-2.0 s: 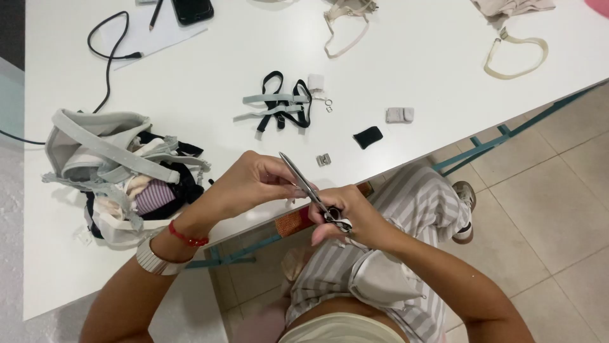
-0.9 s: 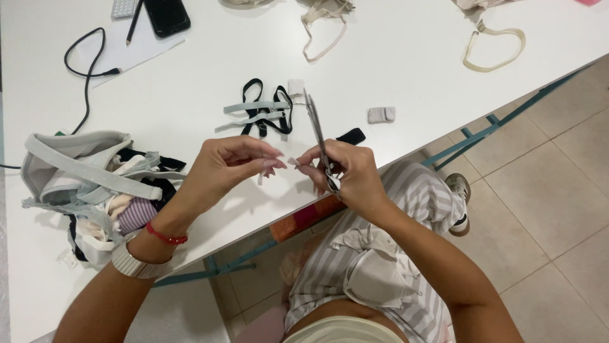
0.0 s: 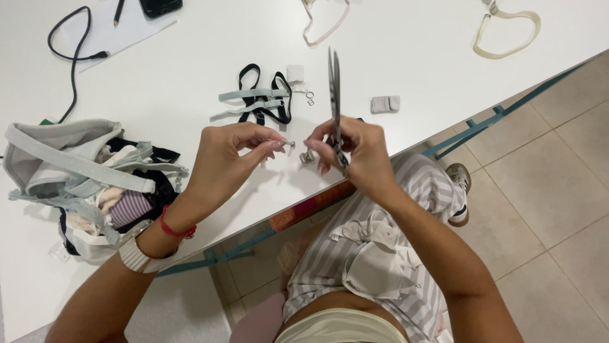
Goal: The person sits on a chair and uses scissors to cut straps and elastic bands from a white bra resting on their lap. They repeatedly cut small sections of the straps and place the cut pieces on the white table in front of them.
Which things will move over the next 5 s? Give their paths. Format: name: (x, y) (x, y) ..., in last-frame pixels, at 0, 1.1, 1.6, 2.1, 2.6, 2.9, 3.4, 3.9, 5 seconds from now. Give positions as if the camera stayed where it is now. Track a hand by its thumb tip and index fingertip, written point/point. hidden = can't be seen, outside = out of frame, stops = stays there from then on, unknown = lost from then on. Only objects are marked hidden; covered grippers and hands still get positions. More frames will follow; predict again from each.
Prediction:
metal scissors: (336, 112) (317, 71) (356, 63) (464, 234) (432, 272) (461, 286) (430, 319) (428, 321) (422, 297)
white padded triangle bra: (375, 259) (375, 259) (375, 259) (375, 259) (398, 268) (394, 266) (402, 266) (398, 267) (395, 266)
short pale strap piece: (282, 150) (239, 130) (186, 192) hidden hidden hidden hidden hidden hidden
left hand: (281, 144)/(284, 141) (258, 109)/(257, 121) (177, 183)/(175, 193) (356, 275)/(361, 255) (406, 279)/(406, 274) (413, 297)/(416, 291) (428, 278)/(434, 275) (428, 280)/(432, 278) (424, 289)/(427, 287)
right hand: (311, 145)/(312, 142) (332, 100)/(322, 102) (338, 85)/(344, 86) (446, 242)/(455, 245) (409, 286)/(419, 280) (437, 296)/(444, 286) outside/(412, 332) outside/(410, 332) (404, 327)/(404, 320)

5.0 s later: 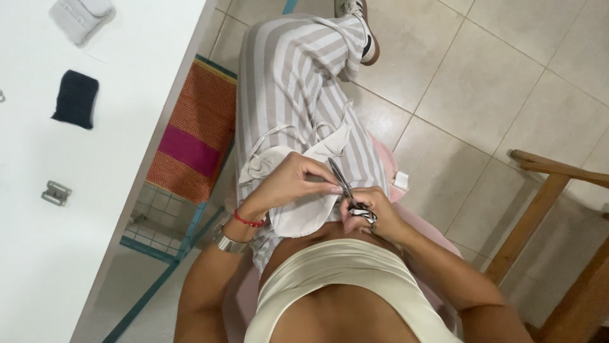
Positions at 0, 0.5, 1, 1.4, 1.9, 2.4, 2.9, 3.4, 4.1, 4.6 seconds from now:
metal scissors: (348, 193) (343, 171) (359, 156) (353, 163) (356, 176) (362, 151) (357, 151) (362, 160) (352, 220) (358, 220)
white padded triangle bra: (304, 191) (298, 190) (298, 175) (292, 179) (295, 185) (289, 198) (320, 185) (309, 182) (304, 194) (306, 193)
left hand: (340, 195)/(342, 190) (331, 178)/(332, 170) (30, 145)/(18, 128) outside outside (253, 220)/(269, 213) (300, 183)/(325, 181) (327, 183)/(330, 163) (316, 191)/(319, 187) (316, 193)/(319, 188)
right hand: (342, 237)/(344, 222) (323, 187)/(332, 175) (336, 171)/(344, 160) (331, 179)/(336, 170) (334, 182)/(341, 177) (345, 163)/(356, 158) (346, 167)/(353, 160) (336, 187)/(340, 161) (372, 262)/(347, 243) (383, 256)/(355, 246)

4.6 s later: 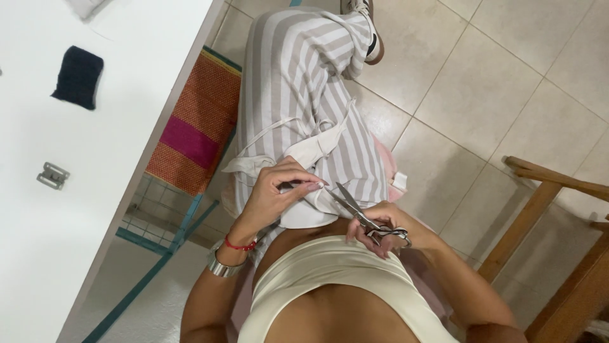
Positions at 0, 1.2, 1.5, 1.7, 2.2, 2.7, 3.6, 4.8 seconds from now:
metal scissors: (361, 215) (345, 211) (363, 189) (344, 183) (338, 198) (333, 189) (375, 144) (379, 150)
white padded triangle bra: (307, 186) (306, 192) (308, 193) (310, 187) (297, 192) (293, 192) (304, 186) (333, 177)
left hand: (319, 187)/(322, 182) (323, 194)/(321, 199) (327, 187)/(334, 183) (321, 183)/(328, 179) (268, 191)/(271, 178) outside (272, 241)/(291, 216) (305, 184)/(308, 181)
right hand: (385, 252)/(356, 242) (350, 251)/(340, 237) (336, 214)/(343, 197) (317, 207)/(331, 188) (316, 204)/(327, 196) (312, 203)/(322, 194) (345, 160)/(361, 154) (349, 137)/(334, 132)

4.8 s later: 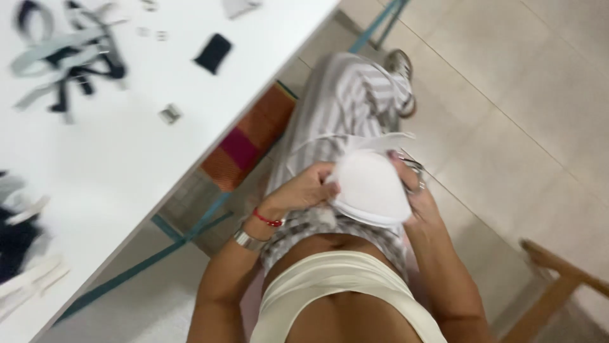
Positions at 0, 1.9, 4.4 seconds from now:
metal scissors: (411, 170) (373, 171) (574, 40)
white padded triangle bra: (367, 184) outside hidden
left hand: (344, 182)/(345, 182) outside unknown
right hand: (388, 152)/(375, 149) (342, 189)/(350, 187) (477, 61)/(499, 41)

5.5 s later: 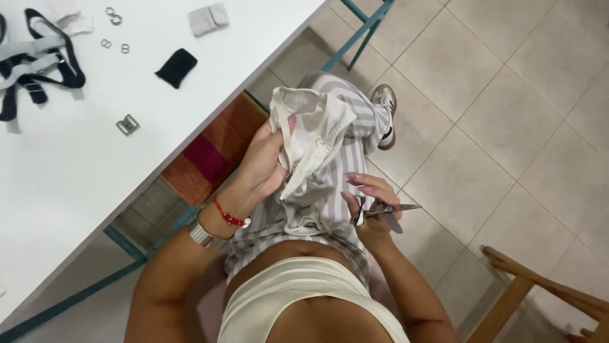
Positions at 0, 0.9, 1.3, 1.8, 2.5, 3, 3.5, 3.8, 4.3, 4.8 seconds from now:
metal scissors: (385, 209) (489, 144) (452, 143) (446, 143) (361, 148) (356, 187) (349, 194) (362, 203) (319, 202) (309, 202)
cream underwire bra: (310, 148) (338, 164) (358, 189) (366, 182) (326, 183) (325, 192) (322, 188) (327, 189) (327, 183) (325, 181)
small white strap slider: hidden hidden hidden hidden (325, 182) (312, 192) (309, 187) (315, 186) hidden hidden
left hand: (298, 118)/(305, 111) (309, 151)/(319, 144) (311, 160)/(328, 138) (347, 180)/(349, 182) (313, 184)/(314, 193) (309, 199)/(303, 197) (306, 186)/(308, 193) (308, 187)/(313, 185) (306, 182)/(309, 185) (298, 184)/(300, 190)
right hand: (335, 191)/(354, 189) (458, 129)/(465, 136) (419, 143)/(431, 140) (415, 137)/(424, 138) (342, 163)/(342, 153) (325, 195)/(336, 186) (319, 207)/(328, 198) (339, 225)/(346, 207) (306, 224)/(306, 216) (294, 225)/(298, 219)

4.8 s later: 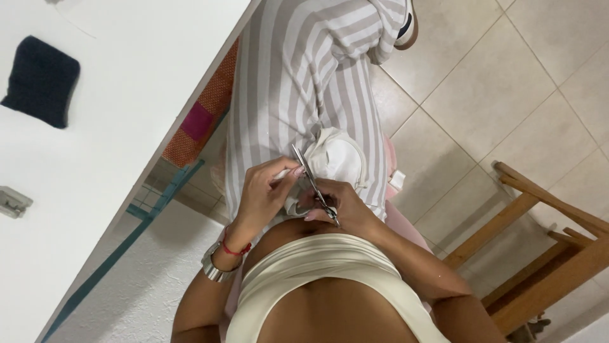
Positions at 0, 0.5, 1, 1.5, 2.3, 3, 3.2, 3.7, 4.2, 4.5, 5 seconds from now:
metal scissors: (316, 188) (320, 198) (323, 211) (323, 206) (326, 194) (331, 157) (314, 201) (316, 208) (315, 203) (316, 210) (320, 213)
cream underwire bra: (335, 164) (334, 164) (335, 168) (336, 167) (342, 171) (318, 177) (331, 168) stops
small white strap slider: hidden hidden (298, 166) (300, 169) (310, 181) (297, 170) (285, 168) (287, 169) (290, 176) (292, 179) (295, 185)
left hand: (301, 170)/(304, 178) (290, 160)/(293, 173) (292, 164)/(293, 177) (296, 171)/(296, 186) (305, 178)/(306, 192) (289, 174)/(296, 176) (281, 170)/(291, 174) (279, 170)/(290, 173) (295, 187)/(306, 184) (301, 195)/(308, 204) (294, 188)/(307, 189)
right hand: (300, 222)/(304, 208) (314, 240)/(316, 228) (323, 253)/(316, 242) (320, 244)/(313, 231) (309, 223)/(318, 215) (303, 181)/(306, 177) (305, 240)/(307, 224) (309, 245)/(308, 231) (304, 247)/(307, 228) (307, 255)/(307, 235) (314, 255)/(320, 235)

